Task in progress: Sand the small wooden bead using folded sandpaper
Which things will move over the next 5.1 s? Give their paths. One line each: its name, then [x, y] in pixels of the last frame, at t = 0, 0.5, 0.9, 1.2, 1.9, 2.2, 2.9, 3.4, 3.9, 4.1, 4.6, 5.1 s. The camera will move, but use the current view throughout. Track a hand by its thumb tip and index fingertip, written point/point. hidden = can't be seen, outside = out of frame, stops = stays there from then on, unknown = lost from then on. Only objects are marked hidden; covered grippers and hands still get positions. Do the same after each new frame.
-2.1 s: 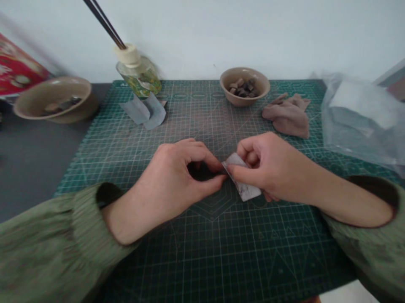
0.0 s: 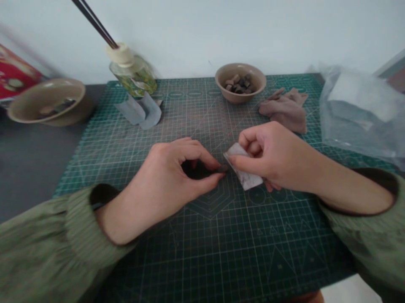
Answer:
small dark wooden bead: [223, 170] [216, 155] [217, 155] [217, 155] [219, 155] [218, 152] [221, 170] [219, 169] [220, 169] [221, 170] [219, 171] [228, 171]
worn whitish sandpaper piece: [244, 167] [245, 156] [245, 157] [245, 157] [246, 152] [251, 149] [243, 167] [235, 172] [237, 174] [238, 174] [240, 180] [250, 161]
left hand: [219, 175]/[220, 173] [212, 160]/[211, 150] [201, 158]/[225, 157] [208, 168]/[216, 171] [216, 160]/[219, 154] [218, 163]/[224, 154] [218, 174]/[219, 172] [217, 174]/[217, 172] [218, 175]/[218, 173] [217, 175]/[217, 173] [217, 175]/[216, 173] [223, 174]/[227, 171]
right hand: [229, 164]/[251, 161] [232, 154]/[254, 155] [233, 154]/[253, 154] [233, 154]/[253, 154] [230, 152]/[253, 151] [226, 151]/[255, 146] [227, 167]/[249, 162] [227, 172]/[242, 169] [227, 173]/[244, 169] [228, 173]/[243, 169] [229, 178]/[248, 176] [237, 160]/[262, 155]

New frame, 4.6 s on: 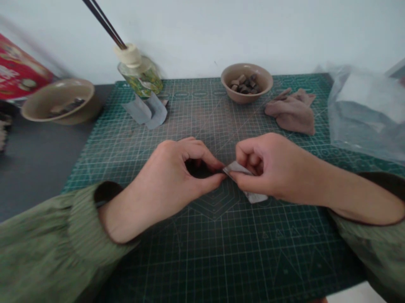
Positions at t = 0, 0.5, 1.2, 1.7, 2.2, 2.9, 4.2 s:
small dark wooden bead: [225, 172] [234, 172] [232, 174] [227, 156] [217, 157] [231, 162] [222, 170]
worn whitish sandpaper piece: [246, 182] [256, 162] [255, 162] [256, 160] [255, 156] [263, 163] [241, 179]
left hand: [222, 176]/[222, 174] [229, 176]/[234, 172] [227, 176]/[238, 172] [217, 164]/[236, 157] [216, 161]/[226, 158] [229, 172]/[222, 164] [222, 172]/[219, 173]
right hand: [234, 179]/[254, 177] [243, 161]/[268, 156] [244, 160]/[263, 156] [246, 159]/[264, 154] [242, 157]/[265, 154] [236, 169]/[267, 158] [228, 176]/[244, 173]

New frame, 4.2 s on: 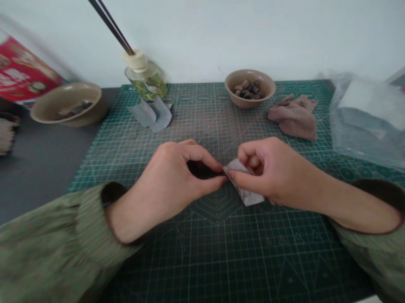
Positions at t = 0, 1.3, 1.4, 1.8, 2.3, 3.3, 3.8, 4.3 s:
small dark wooden bead: [225, 173] [228, 171] [227, 171] [223, 168] [231, 167] [246, 166] stops
worn whitish sandpaper piece: [244, 183] [247, 177] [247, 178] [254, 162] [246, 141] [223, 126] [229, 133] [226, 132]
left hand: [224, 175]/[222, 176] [226, 176]/[225, 174] [226, 176]/[225, 173] [219, 173]/[225, 168] [230, 169]/[227, 145] [228, 145]/[222, 135] [226, 141]/[226, 135] [226, 141]/[220, 134]
right hand: [231, 179]/[247, 177] [233, 176]/[252, 175] [236, 175]/[254, 174] [236, 160]/[258, 162] [243, 132]/[252, 141] [243, 140]/[223, 120] [228, 147]/[230, 125] [233, 143]/[230, 123]

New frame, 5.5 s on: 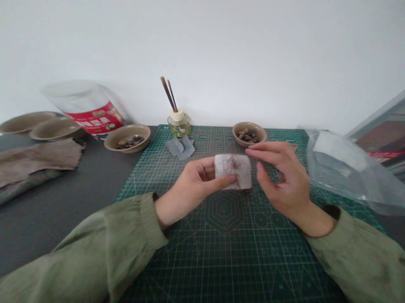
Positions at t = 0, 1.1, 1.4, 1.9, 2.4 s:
worn whitish sandpaper piece: [233, 172] [232, 162] [232, 162] [233, 159] [216, 146]
left hand: [239, 180]/[242, 164] [230, 164]/[226, 173] [230, 163]/[226, 173] [230, 164]/[223, 162] [212, 148]/[201, 141]
right hand: [259, 167]/[248, 155] [245, 166]/[249, 171] [244, 166]/[248, 171] [245, 163]/[248, 168] [250, 154]/[248, 161]

